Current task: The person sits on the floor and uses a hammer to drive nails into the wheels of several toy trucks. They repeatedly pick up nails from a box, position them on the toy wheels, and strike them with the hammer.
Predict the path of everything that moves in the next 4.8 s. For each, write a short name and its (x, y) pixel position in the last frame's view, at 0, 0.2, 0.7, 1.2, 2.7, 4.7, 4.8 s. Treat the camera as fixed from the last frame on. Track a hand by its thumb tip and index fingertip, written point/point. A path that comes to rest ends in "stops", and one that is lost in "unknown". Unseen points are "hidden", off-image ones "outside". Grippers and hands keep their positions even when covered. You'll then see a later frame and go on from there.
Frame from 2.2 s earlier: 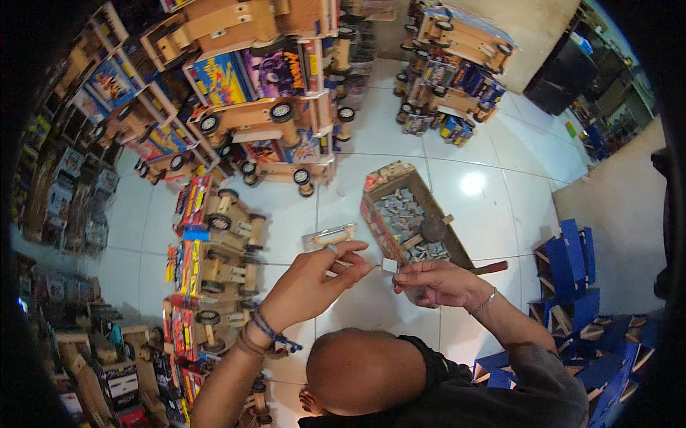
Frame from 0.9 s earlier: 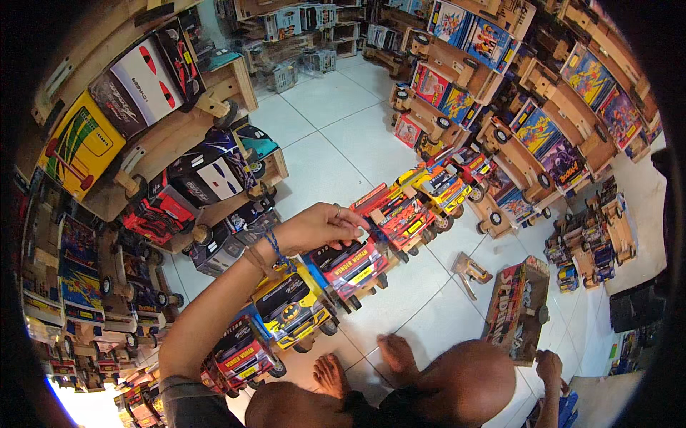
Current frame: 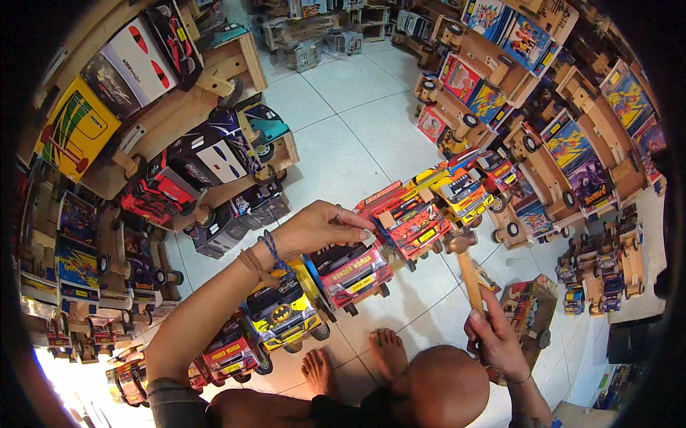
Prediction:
wooden-handled hammer: (469, 280) (450, 288) (444, 285) (433, 286) (405, 273) (541, 320) (540, 320)
small gray square piece: (370, 240) (368, 240) (370, 242) (370, 241) (368, 237) (353, 238) (353, 238)
left hand: (367, 238)/(372, 229) (366, 237)/(372, 228) (367, 239)/(373, 232) (370, 238)/(376, 231) (369, 239)/(376, 233) (345, 220)/(347, 219) (338, 218)/(338, 219)
right hand: (473, 317)/(472, 291) (456, 317)/(455, 289) (452, 317)/(451, 288) (446, 317)/(445, 283) (434, 302)/(422, 268) (541, 325)/(544, 323) (533, 328)/(536, 325)

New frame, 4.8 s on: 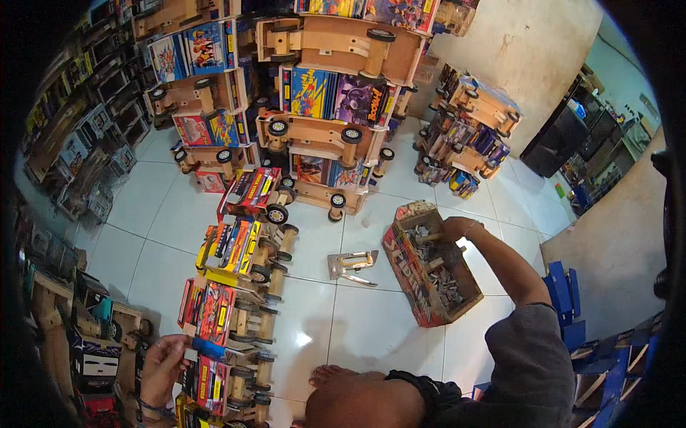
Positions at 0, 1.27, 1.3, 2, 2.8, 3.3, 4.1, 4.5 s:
wooden-handled hammer: (442, 232) (449, 220) (450, 220) (450, 215) (200, 334) (175, 347) (194, 330) (288, 300)
small gray square piece: hidden hidden hidden hidden (216, 356) (186, 374) (181, 384) (196, 386)
left hand: (178, 342)/(183, 339) (166, 338)/(174, 334) (166, 337)/(174, 334) (158, 335)/(162, 330) (226, 379)/(205, 358) (206, 386)/(187, 370) (184, 390)/(176, 368) (191, 386)/(194, 380)
right hand: (444, 242)/(445, 236) (448, 240)/(442, 232) (448, 240)/(442, 232) (444, 231)/(444, 221) (215, 366)/(209, 346) (175, 368)/(187, 365) (202, 349)/(203, 341) (295, 318)/(286, 309)

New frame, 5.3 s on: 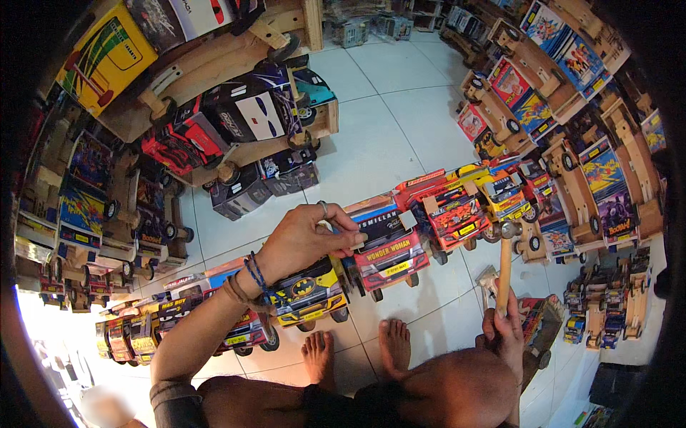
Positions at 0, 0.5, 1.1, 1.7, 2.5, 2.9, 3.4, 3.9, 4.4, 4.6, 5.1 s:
wooden-handled hammer: (504, 280) (500, 277) (501, 270) (478, 264) (447, 267) (443, 263) (432, 268) (437, 262) (446, 267) (429, 266) (521, 304)
right hand: (498, 309)/(501, 283) (495, 305)/(499, 278) (497, 299)/(502, 269) (480, 292)/(481, 268) (461, 296)/(462, 270) (460, 296)/(457, 255) (452, 298)/(444, 259) (461, 297)/(451, 261) (457, 297)/(452, 260) (448, 299)/(440, 259) (517, 300)/(512, 304)

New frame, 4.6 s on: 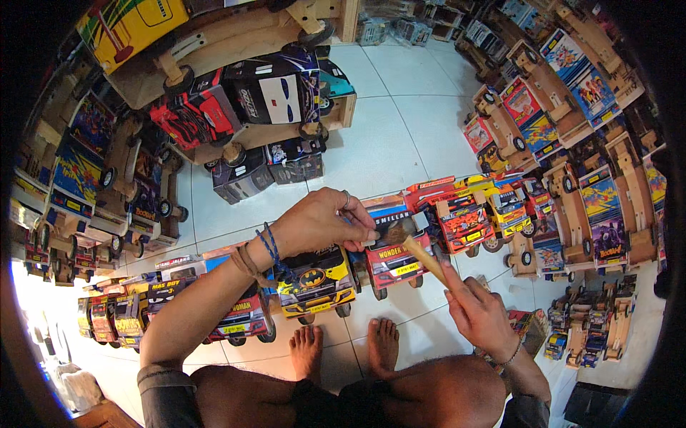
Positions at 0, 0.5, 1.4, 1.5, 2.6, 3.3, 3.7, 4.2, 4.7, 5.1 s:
wooden-handled hammer: (434, 267) (513, 314) (496, 393) (500, 391) (516, 266) (467, 201) (512, 259) (527, 292) (428, 319) (406, 306)
small gray square piece: hidden hidden hidden hidden (507, 270) (420, 218) (341, 243) (337, 253) stops
left hand: (373, 235)/(370, 231) (361, 240)/(359, 227) (393, 206)/(401, 200) (392, 206)/(402, 197) (471, 260)/(470, 246) (396, 213)/(402, 178) (343, 236)/(350, 229) (346, 244)/(352, 239) stops
right hand: (448, 302)/(447, 262) (510, 309)/(504, 313) (484, 392)/(484, 389) (485, 390)/(486, 388) (497, 272)/(478, 274) (434, 215)/(421, 201) (506, 269)/(494, 251) (511, 325)/(511, 303) (421, 350)/(438, 319) (407, 341)/(418, 302)

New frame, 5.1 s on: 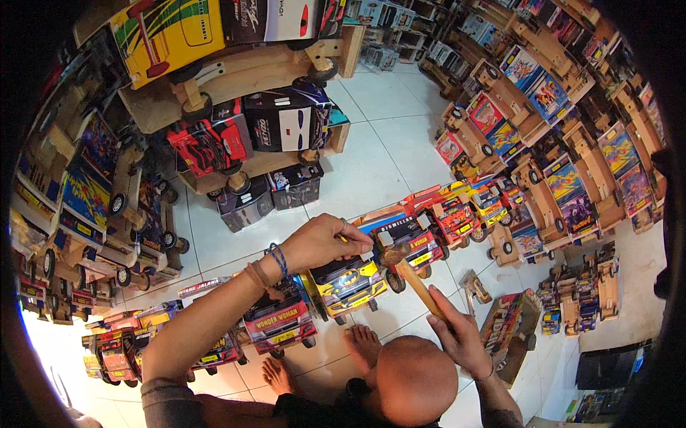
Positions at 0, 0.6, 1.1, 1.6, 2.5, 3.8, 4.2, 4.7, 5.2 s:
wooden-handled hammer: (422, 292) (415, 288) (414, 288) (410, 289) (422, 282) (491, 365) (442, 378) (508, 346) (492, 349)
cardboard box of small parts: hidden hidden hidden hidden hidden (505, 339) (482, 358) (472, 365) (472, 365)
left hand: (367, 251)/(365, 248) (366, 250)/(368, 247) (366, 248)/(368, 244) (367, 252)/(369, 248) (366, 249)/(372, 245) (354, 241)/(354, 240) (349, 241)/(350, 239) (348, 242)/(347, 239) (342, 241)/(341, 238)
right hand: (429, 322)/(432, 287) (428, 315)/(428, 281) (426, 316)/(426, 282) (423, 317)/(420, 284) (429, 312)/(430, 282) (479, 365)/(491, 359) (442, 391)/(445, 379) (501, 354)/(506, 350) (481, 348)/(485, 348)

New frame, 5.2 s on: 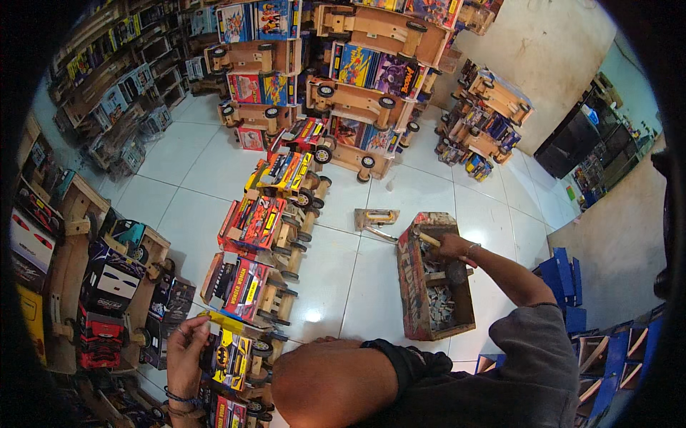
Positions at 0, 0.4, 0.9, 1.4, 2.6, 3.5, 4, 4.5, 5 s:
wooden-handled hammer: (442, 246) (446, 246) (445, 246) (446, 247) (454, 263) (441, 278) (441, 278) (452, 257) (449, 254)
right hand: (431, 256)/(437, 249) (432, 259)/(439, 255) (432, 261)/(439, 259) (436, 260)/(441, 255) (447, 253)/(453, 243) (428, 248)/(425, 241) (456, 260)/(460, 252) (463, 252)/(464, 246) (456, 243)/(463, 252)

